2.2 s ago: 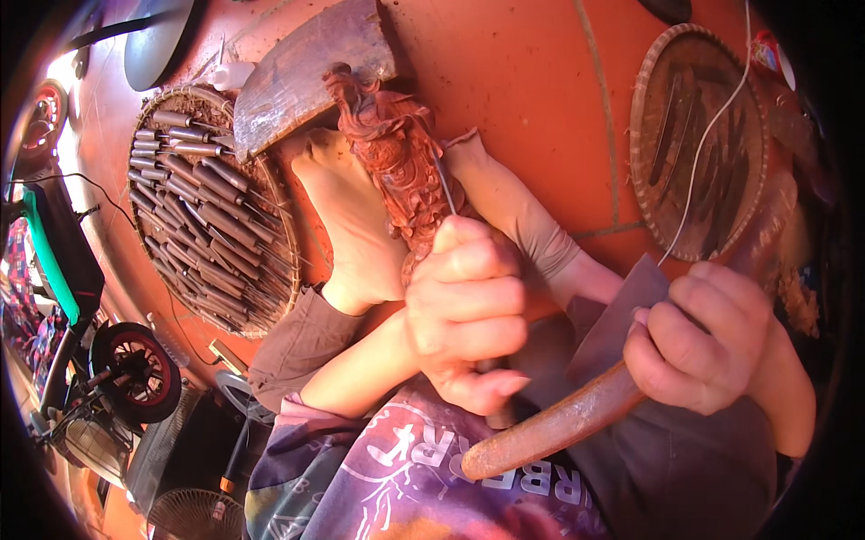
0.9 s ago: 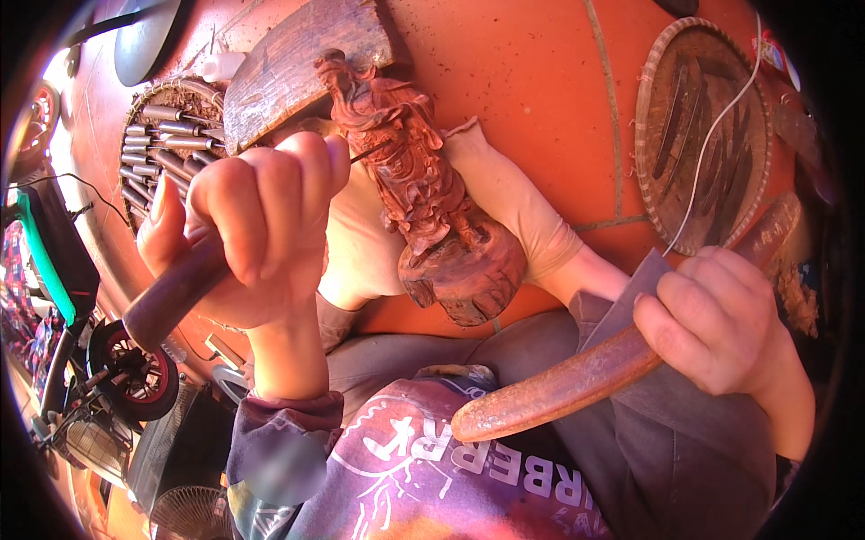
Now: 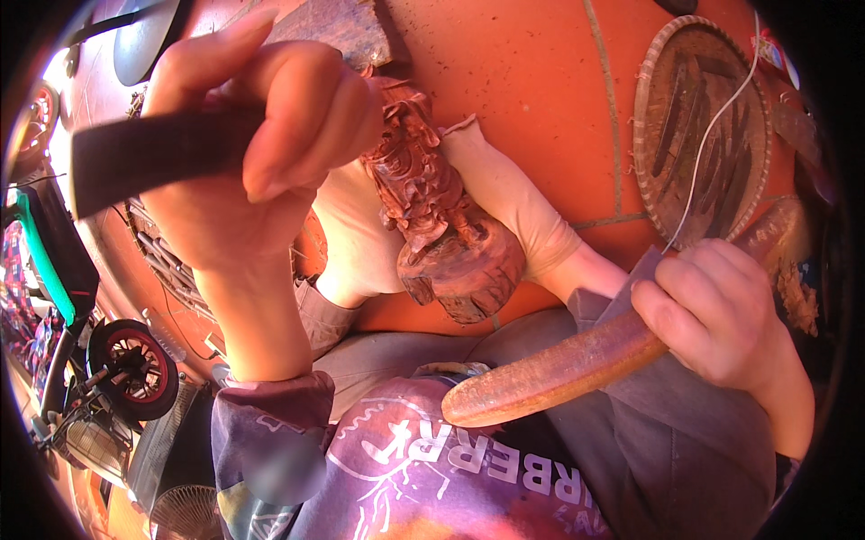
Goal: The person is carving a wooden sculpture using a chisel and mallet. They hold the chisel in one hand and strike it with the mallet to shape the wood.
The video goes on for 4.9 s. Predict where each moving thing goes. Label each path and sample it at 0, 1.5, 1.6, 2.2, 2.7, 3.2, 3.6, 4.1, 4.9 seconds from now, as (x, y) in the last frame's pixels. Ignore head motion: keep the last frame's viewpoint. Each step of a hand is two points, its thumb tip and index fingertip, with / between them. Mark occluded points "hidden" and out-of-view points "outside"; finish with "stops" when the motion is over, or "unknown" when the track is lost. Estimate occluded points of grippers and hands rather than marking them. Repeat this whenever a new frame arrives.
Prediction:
long wooden mallet: (635, 340) (660, 391) (653, 396) (631, 391) (625, 389) (628, 378) outside (130, 29) (620, 208)
chisel with dark wooden handle: (243, 142) (411, 293) (418, 297) (392, 313) (260, 245) (252, 213) (261, 78) (254, 102) (342, 301)
left hand: (244, 15)/(226, 191) (346, 293)/(413, 299) (375, 297)/(419, 300) (389, 386)/(398, 333) (162, 221)/(263, 295) (186, 128)/(266, 237) (240, 8)/(243, 111) (260, 5)/(246, 127) (329, 293)/(339, 213)
right hand: (648, 312)/(649, 292) (677, 314)/(696, 324) (677, 317)/(691, 324) (657, 354)/(652, 345) (657, 356)/(653, 338) (657, 352)/(653, 324) (730, 153)/(716, 26) (703, 99)/(665, 1) (711, 208)/(668, 138)

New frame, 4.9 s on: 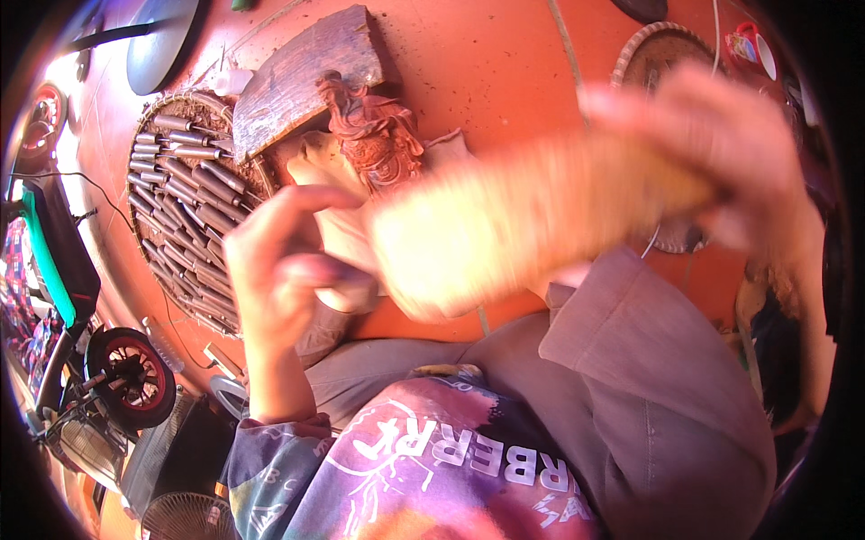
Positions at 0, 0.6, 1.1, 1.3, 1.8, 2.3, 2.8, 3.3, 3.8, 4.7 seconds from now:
long wooden mallet: (581, 196) (635, 323) (622, 351) (617, 341) (606, 316) (602, 313) (619, 318) (633, 323) (628, 326) (592, 385)
chisel with dark wooden handle: (331, 277) (410, 267) (351, 257) (242, 256) (234, 232) (234, 232) hidden hidden hidden hidden
thin chisel with brown wooden handle: hidden hidden hidden hidden hidden (194, 215) (196, 188) (449, 285) (392, 287) (355, 287)
left hand: (320, 268)/(333, 211) (464, 336)/(460, 264) (374, 254)/(353, 229) (256, 246)/(251, 250) (262, 227)/(261, 238) (202, 211)/(192, 214) (217, 209)/(206, 173) (501, 375)/(476, 322) (415, 362)/(403, 310) (357, 324)/(360, 310)
right hand: (672, 189)/(617, 127) (634, 298)/(628, 284) (636, 307)/(631, 289) (630, 305)/(620, 288) (606, 305)/(595, 296) (598, 304)/(592, 299) (621, 302)/(629, 302) (628, 309)/(622, 312) (627, 306)/(622, 305) (603, 297)/(606, 306)

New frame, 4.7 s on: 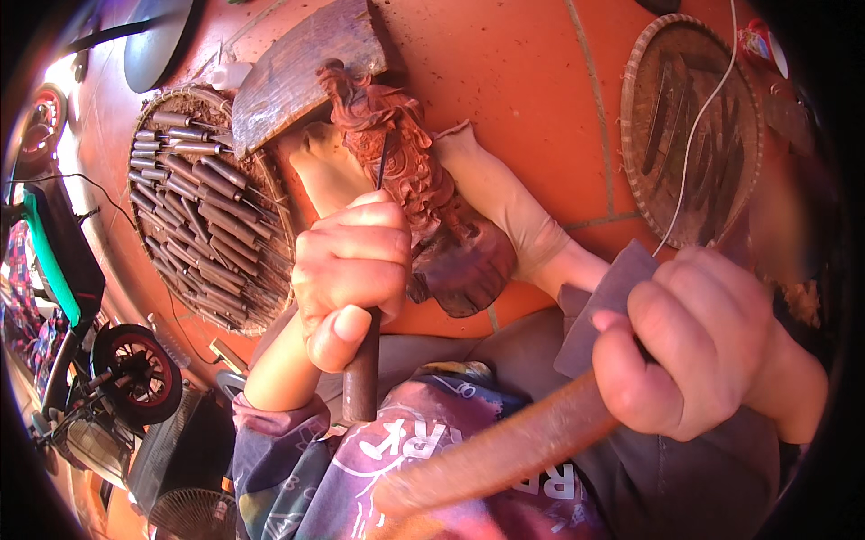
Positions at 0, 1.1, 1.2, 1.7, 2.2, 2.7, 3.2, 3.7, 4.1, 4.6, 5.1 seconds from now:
long wooden mallet: (608, 396) (652, 308) (666, 296) (652, 319) (636, 306) (633, 300) (630, 297) (628, 298) (626, 297) (627, 291) (626, 287)
thin chisel with brown wooden handle: (366, 290) (475, 260) (481, 263) (390, 238) (356, 201) (374, 244) (252, 202) (307, 241) (339, 254) (284, 213) (288, 218)
left hand: (369, 334)/(370, 312) (515, 275)/(491, 268) (523, 266)/(498, 263) (483, 256)/(440, 220) (418, 225)/(395, 159) (412, 292)/(395, 200) (254, 204)/(268, 182) (362, 180)/(336, 196) (377, 180)/(358, 206) (356, 160)/(333, 172) (358, 160)/(339, 177)
right hand: (622, 304)/(627, 316) (666, 227)/(674, 236) (674, 227)/(676, 225) (661, 272)/(658, 257) (650, 280)/(643, 263) (647, 276)/(639, 258) (644, 279)/(637, 254) (643, 276)/(639, 254) (643, 274)/(638, 252) (647, 269)/(637, 247) (647, 266)/(635, 241)

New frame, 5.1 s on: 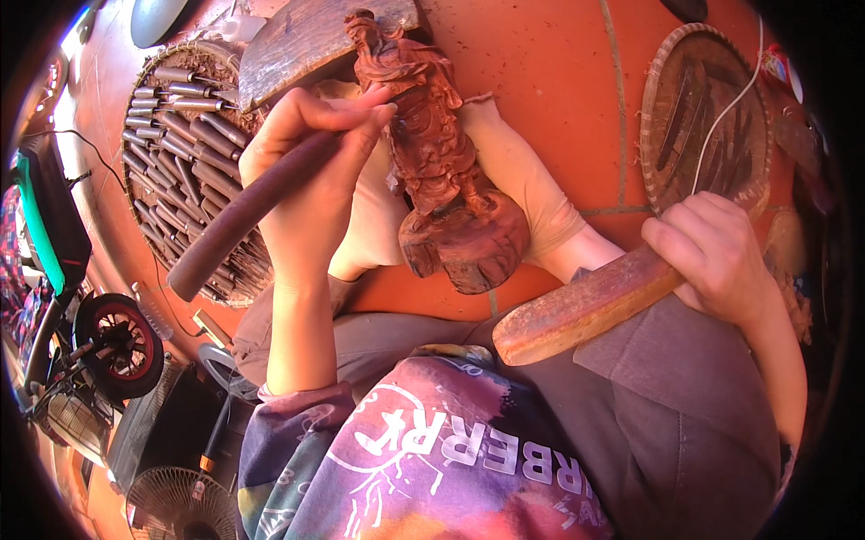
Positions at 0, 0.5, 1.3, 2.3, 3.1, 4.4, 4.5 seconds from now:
long wooden mallet: (642, 274) (644, 271) (643, 267) (650, 261) (590, 289) (549, 238) (550, 234)
thin chisel with brown wooden handle: (295, 169) (328, 185) (355, 207) (231, 249) hidden hidden hidden
left hand: (379, 113)/(358, 128) (391, 111)/(380, 126) (403, 115)/(389, 123) (243, 231)/(238, 239) (438, 252)/(466, 213) (224, 240)/(228, 232) (203, 239)/(208, 232)
right hand: (662, 255)/(654, 229) (663, 253)/(654, 228) (664, 251)/(651, 225) (676, 260)/(653, 226) (617, 270)/(583, 248) (579, 255)/(566, 210) (582, 253)/(571, 209)

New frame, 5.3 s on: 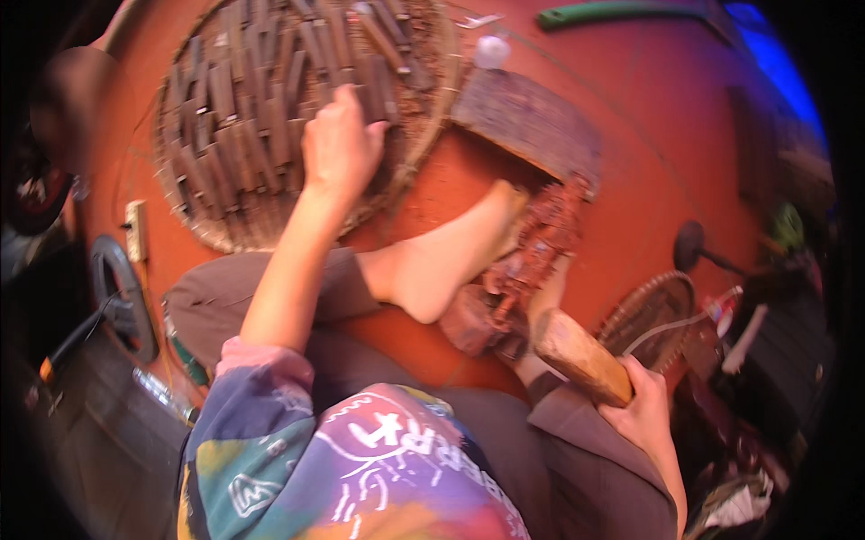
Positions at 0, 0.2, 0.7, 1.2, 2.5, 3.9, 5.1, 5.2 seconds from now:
long wooden mallet: (595, 370) (605, 368) (717, 394) (702, 383) (692, 383) (687, 372) (674, 400) (676, 400)
chisel with dark wooden handle: (351, 121) (359, 116) (645, 333) (653, 319) (644, 310) (648, 283) (603, 336) (602, 336)
left hand: (374, 116)/(348, 90) (362, 111)/(339, 82) (680, 362)/(689, 336) (677, 353)/(685, 325) (669, 351)/(658, 320) (686, 313)/(666, 289) (604, 390)/(599, 344) (605, 389)/(599, 343)
right hand: (602, 402)/(611, 371) (600, 402)/(614, 369) (659, 389)/(686, 364) (653, 390)/(673, 361) (641, 393)/(667, 359) (653, 374)/(670, 364) (625, 395)/(653, 379) (625, 394)/(654, 378)

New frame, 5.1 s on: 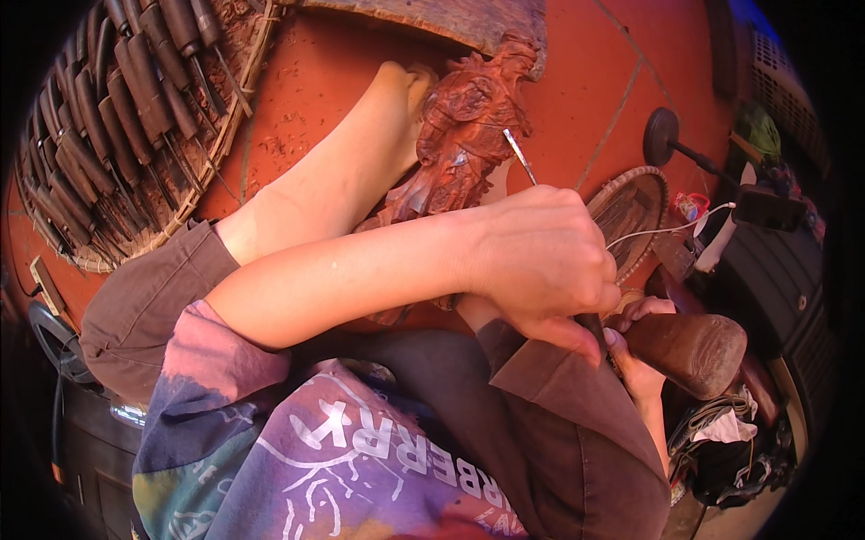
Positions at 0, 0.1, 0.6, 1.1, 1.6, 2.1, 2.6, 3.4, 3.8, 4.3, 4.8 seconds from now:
long wooden mallet: (662, 344) (665, 344) (662, 350) (675, 342) (674, 342) (662, 331) (651, 325) (608, 384) (612, 386) (629, 386) (640, 393)
chisel with dark wooden handle: (568, 263) (567, 264) (602, 242) (605, 234) (605, 237) (456, 226) (415, 204) (534, 274) (556, 276) (546, 282) (534, 262)
left hand: (577, 355)/(566, 292) (578, 353)/(567, 290) (636, 348)/(612, 277) (647, 328)/(616, 262) (642, 342)/(620, 270) (531, 288)/(549, 208) (489, 240)/(469, 186) (581, 350)/(539, 312) (608, 350)/(557, 310) (592, 348)/(547, 312) (587, 378)/(547, 318)
right hand: (601, 334)/(635, 315) (601, 333)/(636, 314) (604, 321)/(630, 305) (605, 311)/(623, 285) (611, 311)/(636, 294) (601, 314)/(629, 302) (594, 314)/(622, 301) (583, 330)/(618, 325) (588, 332)/(624, 328) (634, 314)/(661, 325) (632, 321)/(663, 332)

